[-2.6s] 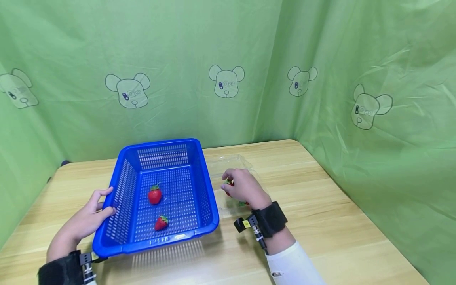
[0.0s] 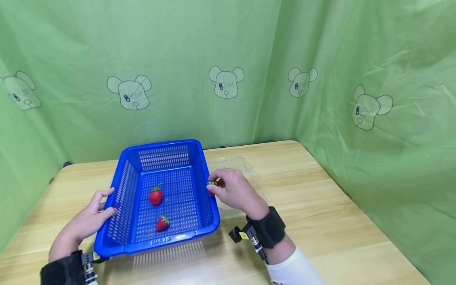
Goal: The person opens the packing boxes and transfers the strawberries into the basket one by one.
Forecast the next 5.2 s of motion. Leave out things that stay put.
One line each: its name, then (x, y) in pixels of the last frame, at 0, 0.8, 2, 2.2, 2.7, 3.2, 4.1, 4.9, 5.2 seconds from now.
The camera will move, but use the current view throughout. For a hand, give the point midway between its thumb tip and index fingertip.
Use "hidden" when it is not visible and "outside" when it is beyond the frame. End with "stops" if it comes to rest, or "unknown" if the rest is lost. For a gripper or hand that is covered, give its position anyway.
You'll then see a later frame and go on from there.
red strawberry: (216, 185) (146, 226) stops
red strawberry: hidden hidden hidden hidden (232, 190) (231, 189) (230, 187) (226, 181) (225, 179)
right hand: (220, 184) (215, 186) (230, 179) (233, 180) (239, 186) (239, 191) (237, 187) (232, 183) (231, 182)

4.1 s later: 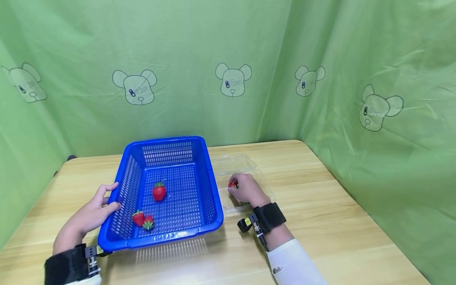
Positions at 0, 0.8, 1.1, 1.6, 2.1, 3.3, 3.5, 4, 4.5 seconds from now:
red strawberry: (233, 185) (230, 179) (229, 178) (228, 177) (227, 176) (223, 174) (223, 174) (221, 175) (216, 178)
right hand: (240, 186) (235, 182) (234, 180) (234, 178) (233, 177) (230, 176) (230, 176) (227, 177) (224, 179)

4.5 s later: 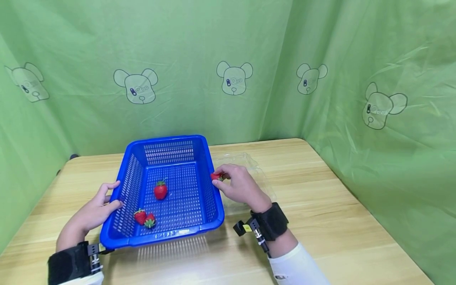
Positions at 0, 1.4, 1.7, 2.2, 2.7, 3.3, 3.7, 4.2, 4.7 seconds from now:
red strawberry: (217, 177) (205, 192) (167, 185) stops
right hand: (224, 178) (217, 183) (219, 182) (228, 176) (250, 181) (256, 192) (256, 192) (255, 186) (245, 181)

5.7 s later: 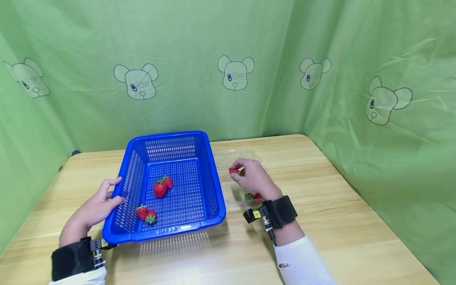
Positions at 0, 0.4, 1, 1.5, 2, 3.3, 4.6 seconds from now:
red strawberry: (236, 171) (234, 170) (228, 169) (222, 171) (220, 172) (175, 222) (175, 222)
right hand: (242, 173) (241, 171) (235, 171) (230, 172) (228, 174) (230, 173) (256, 195)

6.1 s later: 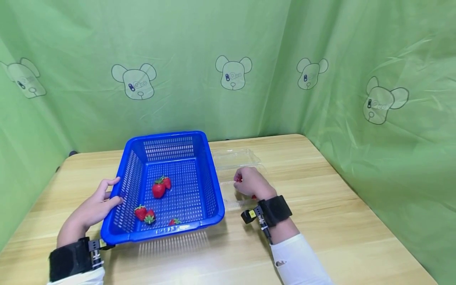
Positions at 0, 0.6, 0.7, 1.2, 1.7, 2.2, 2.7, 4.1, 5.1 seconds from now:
red strawberry: hidden (238, 178) (238, 178) (236, 176) (236, 174) (235, 174) (232, 174) (217, 177) (163, 190)

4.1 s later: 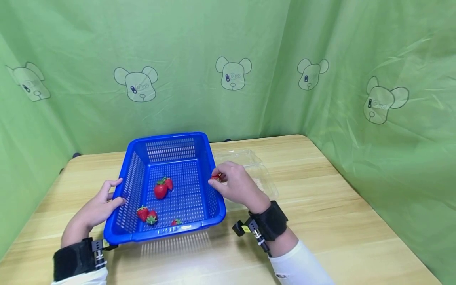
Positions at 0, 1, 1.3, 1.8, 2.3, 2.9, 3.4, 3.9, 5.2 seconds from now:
red strawberry: (218, 177) (165, 190) stops
red strawberry: (256, 196) (256, 196) (256, 196) (256, 196) (252, 195) (247, 189) (245, 184) (245, 180) (241, 172)
right hand: (223, 179) (231, 171) (248, 174) (258, 186) (259, 191) (256, 187) (254, 184) (253, 181) (248, 172)

